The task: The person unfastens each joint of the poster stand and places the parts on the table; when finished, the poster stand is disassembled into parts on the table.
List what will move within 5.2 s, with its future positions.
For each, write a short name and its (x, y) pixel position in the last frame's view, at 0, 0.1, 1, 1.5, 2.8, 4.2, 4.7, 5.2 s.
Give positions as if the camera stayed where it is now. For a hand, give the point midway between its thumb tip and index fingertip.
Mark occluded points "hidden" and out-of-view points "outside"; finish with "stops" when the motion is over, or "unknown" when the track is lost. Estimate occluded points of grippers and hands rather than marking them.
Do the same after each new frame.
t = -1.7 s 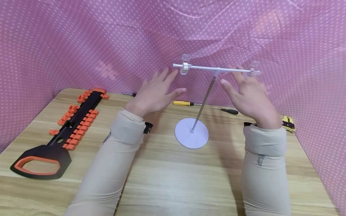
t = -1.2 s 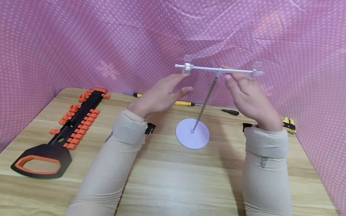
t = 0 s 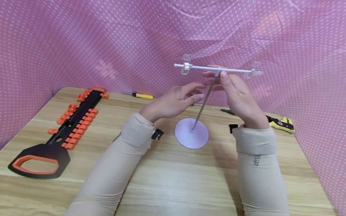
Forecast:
left hand: (203, 92) (204, 93) (206, 102) (204, 108) (205, 111) stops
right hand: (209, 73) (210, 70) (207, 74) (208, 78) stops

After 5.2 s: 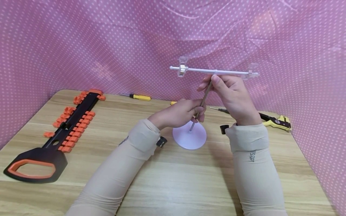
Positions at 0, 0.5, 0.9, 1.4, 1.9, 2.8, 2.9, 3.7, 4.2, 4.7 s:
white crossbar with two clear clips: (216, 71) (215, 72) (215, 72) (215, 72) (215, 71) (223, 67) (223, 67) (229, 66) (246, 66) (246, 73)
right hand: (204, 80) (204, 80) (204, 80) (203, 80) (203, 80) (211, 74) (211, 73) (217, 71) (230, 70) (232, 79)

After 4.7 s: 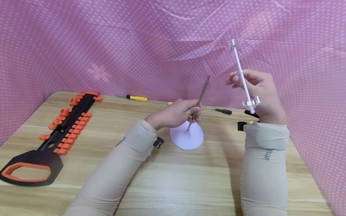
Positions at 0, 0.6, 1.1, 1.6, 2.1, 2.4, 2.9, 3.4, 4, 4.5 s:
white crossbar with two clear clips: (241, 73) (230, 85) (225, 92) (224, 100) (222, 101) (220, 102) (220, 106) (219, 107) (221, 111) (218, 112)
right hand: (228, 79) (222, 90) (219, 95) (219, 102) (218, 103) (215, 104) (216, 109) (215, 110) (218, 113) (215, 114)

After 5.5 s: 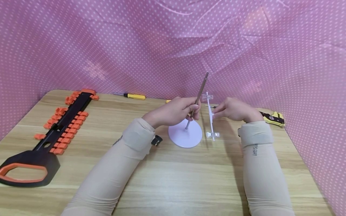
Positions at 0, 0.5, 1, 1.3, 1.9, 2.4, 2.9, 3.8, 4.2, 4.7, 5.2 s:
white crossbar with two clear clips: (210, 115) (207, 118) (208, 119) (208, 119) (207, 122) (209, 124) stops
left hand: (196, 110) (197, 110) (196, 110) (196, 110) (196, 110) (196, 110) (196, 110) (196, 111) (196, 111) (197, 110) (191, 125)
right hand: (208, 117) (206, 118) (207, 119) (206, 119) (206, 122) (207, 125) (210, 125) (205, 79) (202, 78) (198, 86) (198, 86)

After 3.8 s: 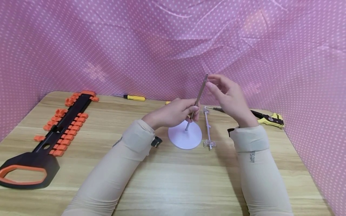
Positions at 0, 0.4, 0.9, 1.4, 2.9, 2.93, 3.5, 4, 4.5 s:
left hand: (196, 112) (196, 112) (196, 111) (190, 126) (183, 134) stops
right hand: (205, 81) (202, 79) (198, 88) stops

